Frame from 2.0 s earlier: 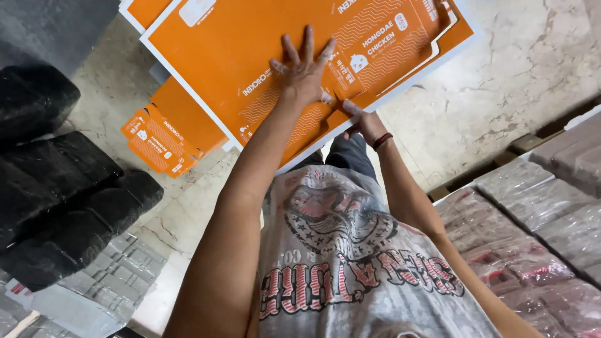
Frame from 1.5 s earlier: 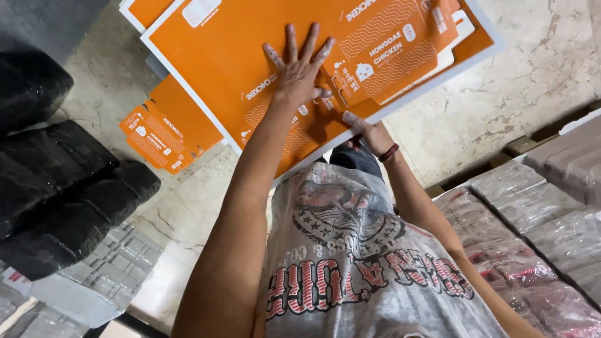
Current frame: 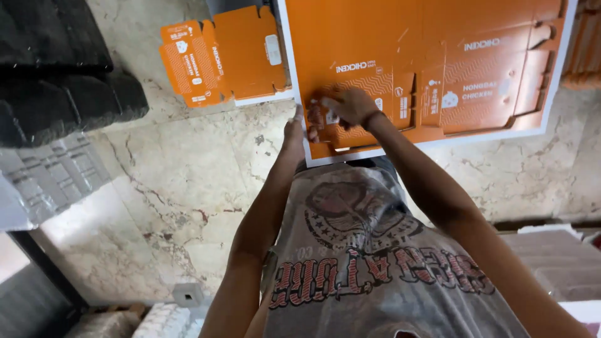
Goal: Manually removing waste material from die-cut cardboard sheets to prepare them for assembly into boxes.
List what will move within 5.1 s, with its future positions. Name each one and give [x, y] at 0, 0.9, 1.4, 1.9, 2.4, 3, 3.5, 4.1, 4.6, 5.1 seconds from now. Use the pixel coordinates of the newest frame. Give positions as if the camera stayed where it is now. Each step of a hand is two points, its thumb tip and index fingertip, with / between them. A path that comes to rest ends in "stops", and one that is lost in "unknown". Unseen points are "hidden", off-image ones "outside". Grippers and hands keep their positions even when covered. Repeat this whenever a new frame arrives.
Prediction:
orange die-cut cardboard sheets with white border: [423, 52] [419, 32] [414, 9] [404, 43] [405, 39] [414, 34] [421, 24] [428, 30] [412, 35] [410, 37]
left hand: [298, 104]/[306, 113] [298, 94]/[312, 92] [318, 60]/[299, 57] [307, 137]/[311, 133] [319, 129]/[316, 124] [384, 82]/[389, 25] [383, 61]/[387, 15] [400, 45]/outside [425, 75]/[408, 90] [407, 62]/[424, 75]
right hand: [322, 108]/[336, 124] [299, 83]/[326, 91] [331, 48]/[325, 51] [391, 78]/[404, 92] [404, 100]/[410, 106] [404, 91]/[408, 100] [413, 71]/[407, 88] [436, 53]/[433, 82] [406, 96]/[408, 103] [431, 46]/[446, 68]

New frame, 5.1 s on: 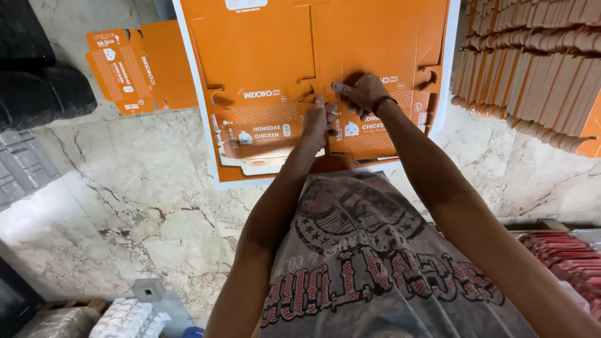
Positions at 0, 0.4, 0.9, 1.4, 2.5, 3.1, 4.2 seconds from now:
orange die-cut cardboard sheets with white border: [317, 75] [317, 75] [319, 80] [320, 83] [315, 83] [319, 113] [302, 71]
left hand: [317, 96]/[335, 108] [321, 95]/[333, 112] [316, 88]/[332, 115] [321, 93]/[326, 110] [322, 8]/outside [353, 87]/[338, 70] [286, 152]/[294, 161]
right hand: [333, 86]/[348, 106] [333, 85]/[349, 101] [335, 84]/[343, 95] [335, 88]/[342, 95] [345, 149]/[337, 146] [355, 179]/[346, 171] unknown

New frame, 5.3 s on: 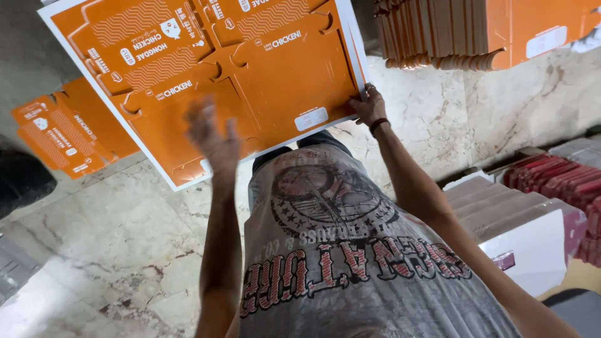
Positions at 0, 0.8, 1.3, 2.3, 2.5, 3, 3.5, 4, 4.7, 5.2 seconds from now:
orange die-cut cardboard sheets with white border: [221, 66] [213, 66] [218, 75] [218, 73] [216, 64] [222, 79] [227, 53] [217, 59] [225, 54] [210, 54]
bunch of orange chicken box blanks: hidden hidden hidden hidden hidden hidden hidden [298, 49] [300, 47] [338, 44]
left hand: [230, 120]/[211, 111] [343, 79]/[321, 41] [281, 122]/[303, 82] [266, 116]/[299, 90] [282, 126]/[298, 88] [261, 113]/[295, 92] [297, 112]/[298, 89] [323, 131]/[326, 116] [293, 140]/[291, 128] [291, 135]/[294, 122]
right hand: [349, 101]/[360, 87] [355, 106]/[355, 107] [346, 118]/[337, 125] [295, 125]/[295, 136] [288, 128]/[287, 156] [275, 138]/[269, 137] [325, 119]/[321, 123] [331, 118]/[331, 114] [331, 106]/[323, 108] [388, 75]/[388, 70]

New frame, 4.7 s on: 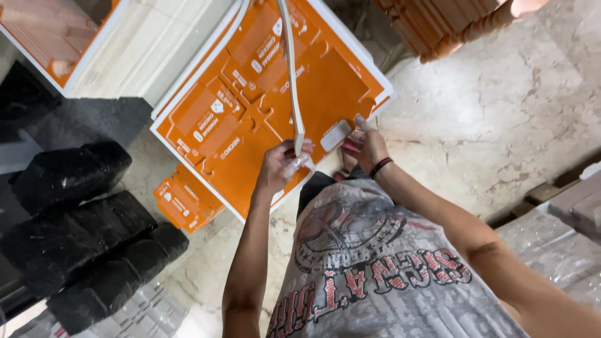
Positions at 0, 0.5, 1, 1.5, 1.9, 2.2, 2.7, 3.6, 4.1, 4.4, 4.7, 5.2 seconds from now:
orange die-cut cardboard sheets with white border: [258, 108] [250, 112] [265, 112] [265, 112] [265, 112] [265, 112] [265, 112] [269, 123] [264, 122] [267, 126] [267, 122] [259, 123]
bunch of orange chicken box blanks: [305, 80] [336, 64] [341, 97] [147, 255] [160, 210] [187, 189] [192, 188] stops
left hand: [310, 158]/[309, 149] [312, 155]/[314, 143] [199, 155]/[169, 138] [133, 278]/[124, 273] [142, 235]/[134, 233] [171, 216]/[164, 216] [174, 218]/[163, 226] [246, 223]/[238, 220] [280, 167]/[250, 155] [291, 159]/[253, 143] [281, 161]/[258, 141] [300, 160]/[301, 157]
right hand: [355, 119]/[354, 124] [402, 70]/[402, 65] [355, 78]/[354, 72] [192, 204]/[191, 201] [200, 173]/[205, 159] [224, 164]/[239, 153] [208, 181]/[217, 167] [302, 166]/[305, 170] [293, 173]/[299, 176] [295, 172]/[304, 174] [304, 166]/[307, 169] [297, 166]/[309, 170]

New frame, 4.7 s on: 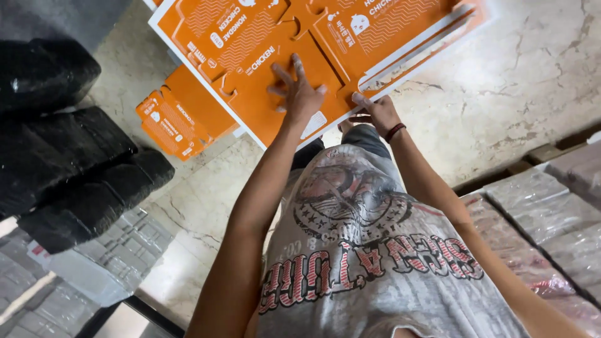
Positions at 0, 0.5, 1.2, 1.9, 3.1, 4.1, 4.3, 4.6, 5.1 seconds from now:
orange die-cut cardboard sheets with white border: [305, 33] [291, 34] [291, 35] [296, 36] [326, 41] [310, 70] [308, 63] [307, 62] [290, 78]
left hand: [322, 88]/[296, 57] [340, 90]/[342, 86] [339, 93]/[335, 83] [340, 89]/[341, 85] [310, 106]/[317, 68] [273, 116]/[314, 104] [272, 116]/[317, 102] [298, 112]/[309, 90] [263, 136]/[293, 112]
right hand: [353, 97]/[351, 103] [340, 97]/[352, 104] [338, 97]/[350, 102] [354, 94]/[365, 88] [323, 89]/[352, 91] [314, 110]/[321, 125] [317, 111]/[322, 120] [307, 118]/[311, 122] [280, 140]/[285, 147]

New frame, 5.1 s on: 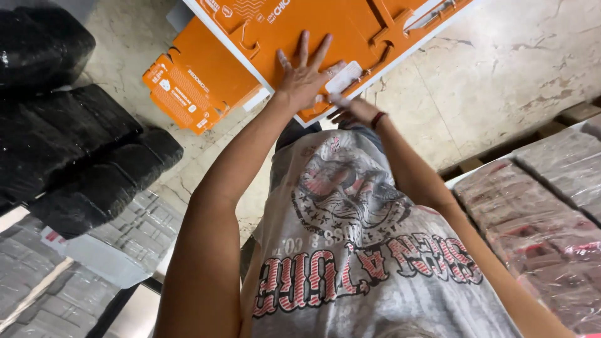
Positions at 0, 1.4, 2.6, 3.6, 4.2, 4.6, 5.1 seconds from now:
orange die-cut cardboard sheets with white border: [338, 19] [309, 36] outside outside outside outside outside
left hand: [307, 93]/[343, 60] [306, 90]/[332, 42] [291, 65]/[287, 28] [274, 59]/[236, 26] [257, 54]/[236, 22] [263, 50]/[240, 26] [255, 43]/[232, 18]
right hand: [331, 95]/[330, 105] [310, 95]/[305, 123] [334, 112]/[335, 118] outside outside outside outside

